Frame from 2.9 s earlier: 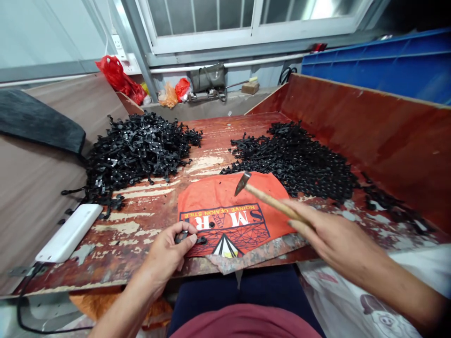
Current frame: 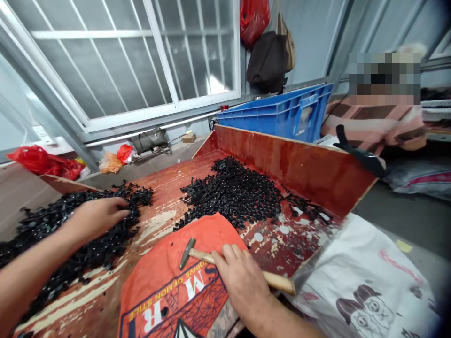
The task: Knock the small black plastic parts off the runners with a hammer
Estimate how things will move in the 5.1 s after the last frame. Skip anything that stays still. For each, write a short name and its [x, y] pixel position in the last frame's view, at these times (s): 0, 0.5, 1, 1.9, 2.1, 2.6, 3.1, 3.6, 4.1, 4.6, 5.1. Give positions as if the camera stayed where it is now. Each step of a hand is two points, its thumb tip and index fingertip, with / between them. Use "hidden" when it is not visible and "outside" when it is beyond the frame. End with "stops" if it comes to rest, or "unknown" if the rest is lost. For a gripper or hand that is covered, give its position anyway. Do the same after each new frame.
small hammer with wooden handle: [229, 266] [231, 266] [237, 266] [229, 289] [222, 309] [221, 312] [223, 314] [226, 276] [242, 286] stops
black plastic runner: hidden [187, 186] [141, 307] [132, 337] [146, 325] [150, 328] [145, 327] [125, 336] outside [143, 335] [148, 327]
left hand: [148, 207]/[144, 206] [185, 182]/[186, 186] [140, 274]/[148, 261] [133, 326]/outside [146, 313]/outside [154, 312]/outside [149, 307]/[145, 335] [127, 319]/outside [128, 326]/outside [148, 314]/[149, 335] [149, 319]/[153, 333]
right hand: [224, 264]/[214, 256] [224, 266]/[216, 253] [226, 266]/[216, 255] [222, 299]/[215, 300] [219, 321]/[203, 307] [219, 323]/[198, 305] [219, 323]/[207, 324] [191, 269]/[191, 272] [156, 300]/[160, 304] [164, 309]/[162, 311] [164, 308]/[162, 314]

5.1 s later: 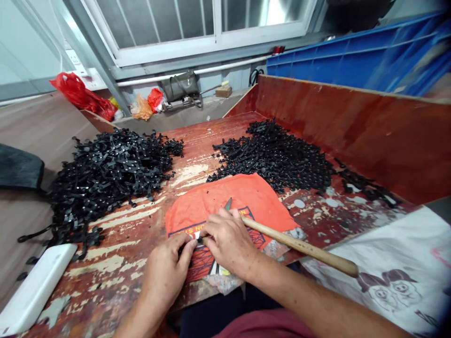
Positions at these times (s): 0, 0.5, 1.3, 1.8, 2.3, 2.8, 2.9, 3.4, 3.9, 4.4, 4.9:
small hammer with wooden handle: [283, 239] [283, 239] [283, 239] [283, 239] [270, 231] [266, 229] [263, 236] [246, 248] [247, 245] [242, 250] [249, 238]
black plastic runner: [192, 246] [192, 244] [192, 240] [190, 248] [190, 248] [192, 248] [192, 249] [190, 249] [191, 249] [189, 251] [181, 251]
left hand: [193, 241]/[195, 251] [195, 241]/[195, 249] [195, 237]/[193, 249] [198, 237]/[190, 254] [202, 237]/[189, 252] [205, 236]/[191, 252] [205, 236]/[191, 252] [202, 237]/[190, 252] [199, 238]/[192, 252] [197, 240]/[193, 253] [186, 233]/[182, 253]
right hand: [205, 236]/[203, 240] [205, 236]/[205, 240] [207, 235]/[204, 240] [205, 237]/[205, 241] [278, 235]/[281, 235] [275, 239]/[264, 238] [274, 244]/[259, 241] [257, 258]/[230, 233] [259, 255]/[234, 231] [256, 259]/[229, 236] [257, 244]/[235, 224]

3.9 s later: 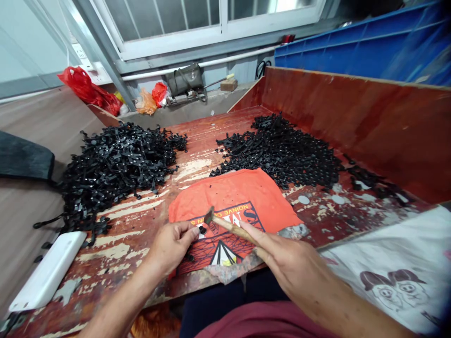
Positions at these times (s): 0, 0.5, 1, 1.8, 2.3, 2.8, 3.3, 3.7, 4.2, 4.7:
small hammer with wooden handle: [248, 238] [243, 242] [250, 231] [265, 227] stops
black plastic runner: [193, 240] [191, 242] [183, 242] [180, 256] [189, 260] [197, 267] [206, 282] [207, 285] [214, 292] [228, 303]
small round black plastic part: hidden hidden [202, 230] [202, 233] [218, 254] [223, 269] [220, 276] [220, 285] [227, 288] hidden
left hand: [201, 230]/[194, 244] [199, 232]/[195, 244] [189, 225]/[185, 244] [182, 243]/[181, 265] [188, 249]/[190, 269] [196, 258]/[197, 280] [225, 283]/[225, 281] [220, 287]/[221, 297] [228, 290]/[229, 290] [251, 315]/[241, 316]
right hand: [261, 247]/[236, 224] [257, 251]/[231, 229] [259, 237]/[237, 217] [204, 230]/[204, 235] [216, 253]/[216, 255] [222, 274]/[212, 259] [224, 276]/[216, 278] [224, 288]/[218, 292] [230, 290]/[221, 290] [237, 321]/[240, 324]

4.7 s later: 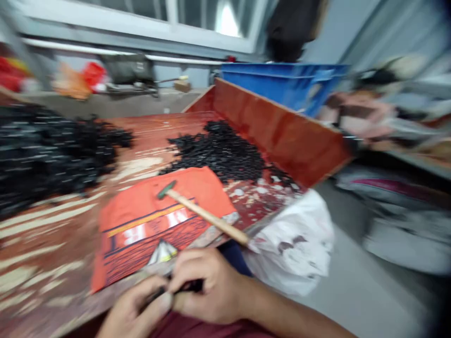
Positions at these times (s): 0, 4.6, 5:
black plastic runner: [163, 291] [129, 242] [115, 231]
left hand: [184, 293]/[178, 300] [134, 225]/[134, 241] [121, 215]/[121, 234]
right hand: [170, 304]/[173, 306] [228, 181]/[220, 183] [155, 212]/[140, 215]

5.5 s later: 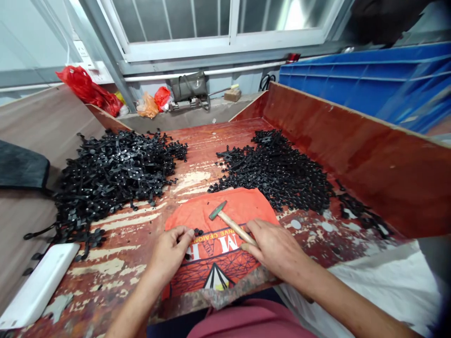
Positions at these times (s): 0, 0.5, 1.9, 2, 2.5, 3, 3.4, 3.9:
small hammer with wooden handle: [248, 239] [252, 229] [241, 236] [238, 243] [255, 232] [279, 225] [274, 232] [274, 232]
black plastic runner: [190, 241] [192, 242] [191, 239] [191, 239] [186, 233] [183, 232] [189, 234] [180, 245]
left hand: [195, 231]/[192, 245] [198, 231]/[195, 244] [197, 232]/[195, 247] [197, 232]/[195, 247] [192, 232]/[186, 214] [187, 229]/[184, 223] [186, 233]/[183, 225] [181, 239]/[179, 235]
right hand: [248, 240]/[251, 239] [253, 233]/[238, 219] [242, 244]/[226, 222] [240, 247]/[224, 224] [248, 232]/[232, 221] [246, 202]/[242, 202] [218, 187]/[213, 184] unknown

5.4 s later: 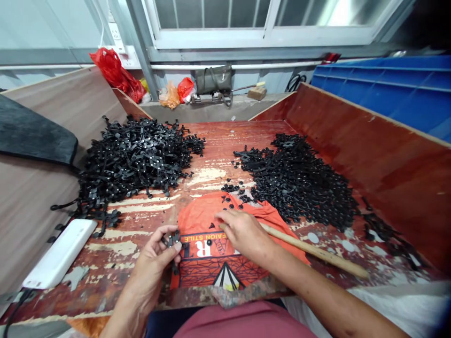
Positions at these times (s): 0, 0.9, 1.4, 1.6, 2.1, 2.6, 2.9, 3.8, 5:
small hammer with wooden handle: [304, 247] [304, 247] [304, 247] [304, 247] [304, 247] [304, 247] [304, 247] [293, 240] [279, 245]
black plastic runner: [173, 246] [178, 248] [178, 248] [179, 248] [180, 249] [194, 247] [198, 252] [192, 229] [191, 226]
left hand: [184, 242]/[178, 229] [190, 246]/[179, 233] [188, 245]/[178, 230] [187, 246]/[179, 226] [191, 248]/[182, 230] [198, 247]/[188, 225] [198, 254]/[201, 251] [197, 222]/[189, 237] [196, 219]/[194, 230]
right hand: [219, 228]/[212, 225] [235, 210]/[231, 212] [215, 227]/[217, 233] [227, 221]/[226, 225] [212, 209]/[214, 213] [210, 248]/[204, 250] [216, 257]/[209, 263] [286, 238]/[292, 235] [276, 246]/[261, 244]

